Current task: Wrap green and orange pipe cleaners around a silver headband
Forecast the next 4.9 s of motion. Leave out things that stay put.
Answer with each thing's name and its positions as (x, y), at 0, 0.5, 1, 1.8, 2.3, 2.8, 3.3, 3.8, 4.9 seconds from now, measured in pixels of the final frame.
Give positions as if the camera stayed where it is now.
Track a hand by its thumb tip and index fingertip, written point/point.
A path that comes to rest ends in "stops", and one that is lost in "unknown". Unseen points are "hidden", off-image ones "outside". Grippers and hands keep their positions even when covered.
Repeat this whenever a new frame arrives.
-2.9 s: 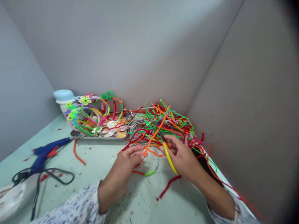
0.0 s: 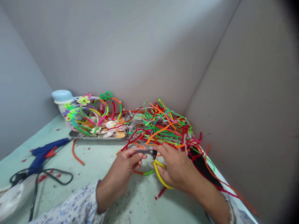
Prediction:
long orange pipe cleaner: (155, 134) (154, 133) (155, 133) (159, 140) (155, 152) (154, 154) (153, 153) (148, 149) (146, 150)
left hand: (145, 154)/(147, 152) (145, 154)/(147, 156) (145, 154)/(146, 150) (147, 152)/(149, 155) (144, 157)/(148, 156) (144, 159)/(147, 160) (144, 156)/(146, 155) (139, 155)/(144, 146) (143, 147)/(143, 148)
right hand: (160, 165)/(153, 150) (158, 162)/(153, 152) (155, 162)/(154, 150) (158, 160)/(155, 148) (158, 163)/(155, 152) (158, 166)/(154, 156) (155, 168)/(154, 155) (154, 162)/(154, 150) (154, 164)/(154, 150)

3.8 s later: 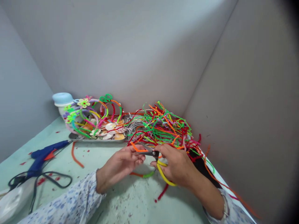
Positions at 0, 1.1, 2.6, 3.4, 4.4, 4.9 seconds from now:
left hand: (139, 157)/(144, 148) (142, 149)/(143, 150) (142, 152)/(144, 152) unknown
right hand: (153, 164)/(154, 152) (153, 166)/(153, 152) (153, 167)/(153, 153) (154, 165)/(154, 155) (156, 165)/(155, 157) (156, 158)/(155, 145)

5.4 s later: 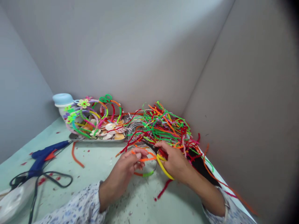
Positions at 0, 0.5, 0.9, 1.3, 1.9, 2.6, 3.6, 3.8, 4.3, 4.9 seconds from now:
yellow-handled scissors: (157, 155) (164, 148) (173, 144) (178, 141) (165, 150) (162, 154) (169, 153) (171, 152) (160, 157) (156, 159)
long orange pipe cleaner: (150, 159) (151, 150) (150, 146) (156, 165) (153, 152) (143, 153) (143, 150) (144, 149) (135, 157) (137, 157)
left hand: (142, 155)/(147, 154) (142, 152)/(141, 154) (137, 149)/(136, 149) (134, 143)/(132, 150) (129, 138)/(127, 142) (147, 156)/(146, 155) (140, 147)/(140, 147) (137, 143)/(138, 148) (152, 165)/(152, 167) (149, 165)/(148, 169)
right hand: (158, 158)/(153, 147) (165, 150)/(161, 139) (168, 146)/(167, 136) (173, 143)/(173, 133) (158, 159)/(158, 149) (158, 162)/(155, 148) (164, 163)/(161, 153) (167, 163)/(162, 151) (155, 168)/(152, 157) (151, 171)/(149, 159)

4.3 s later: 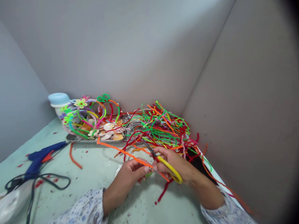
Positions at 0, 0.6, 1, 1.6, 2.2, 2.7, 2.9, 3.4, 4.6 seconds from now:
yellow-handled scissors: (158, 158) (155, 160) (155, 160) (155, 161) (155, 158) (154, 160) (155, 161) (151, 164) (152, 165)
long orange pipe cleaner: (134, 158) (136, 159) (135, 157) (131, 154) (124, 151) (130, 151) (124, 146) stops
left hand: (151, 167)/(151, 169) (148, 167)/(147, 171) (145, 163)/(144, 167) (148, 167)/(148, 168) (147, 165)/(147, 170) (141, 160)/(140, 165) (138, 155)/(136, 161) (140, 156)/(138, 156) (142, 159)/(139, 157)

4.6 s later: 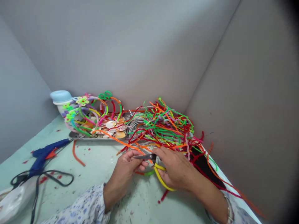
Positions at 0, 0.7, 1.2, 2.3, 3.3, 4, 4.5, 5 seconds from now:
yellow-handled scissors: (155, 163) (154, 164) (153, 164) (153, 163) (153, 163) (160, 155) stops
long orange pipe cleaner: (126, 145) (128, 146) (127, 145) (127, 145) (127, 144) (126, 146) (123, 150) (126, 149)
left hand: (145, 158)/(142, 156) (146, 158)/(145, 159) (146, 157)/(146, 159) (145, 157)/(145, 159) (147, 157)/(145, 159) (144, 155)/(143, 158) (150, 160)/(148, 162) (146, 156)/(145, 159)
right hand: (161, 168)/(152, 154) (159, 170)/(151, 156) (158, 169)/(150, 155) (158, 168)/(150, 155) (159, 169)/(149, 155) (155, 158)/(155, 147) (150, 165)/(151, 151) (153, 166)/(152, 154)

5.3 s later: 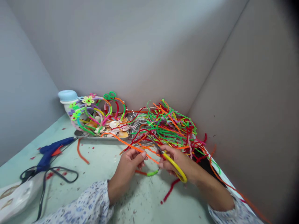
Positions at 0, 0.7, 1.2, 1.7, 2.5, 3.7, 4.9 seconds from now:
yellow-handled scissors: (164, 155) (163, 155) (165, 158) (165, 158) (159, 161) stops
long orange pipe cleaner: (133, 147) (146, 155) (151, 160) (154, 164) (152, 163) (145, 151) (145, 151)
left hand: (147, 153)/(146, 157) (149, 154)/(149, 159) (147, 151)/(145, 154) (146, 150)/(145, 154) (151, 158)/(150, 162) (145, 151)/(143, 150) (146, 158)/(145, 153)
right hand: (159, 166)/(157, 155) (156, 164)/(156, 154) (161, 168)/(159, 159) (159, 169)/(158, 159) (153, 172)/(152, 159) (164, 167)/(154, 151) (158, 165)/(154, 151)

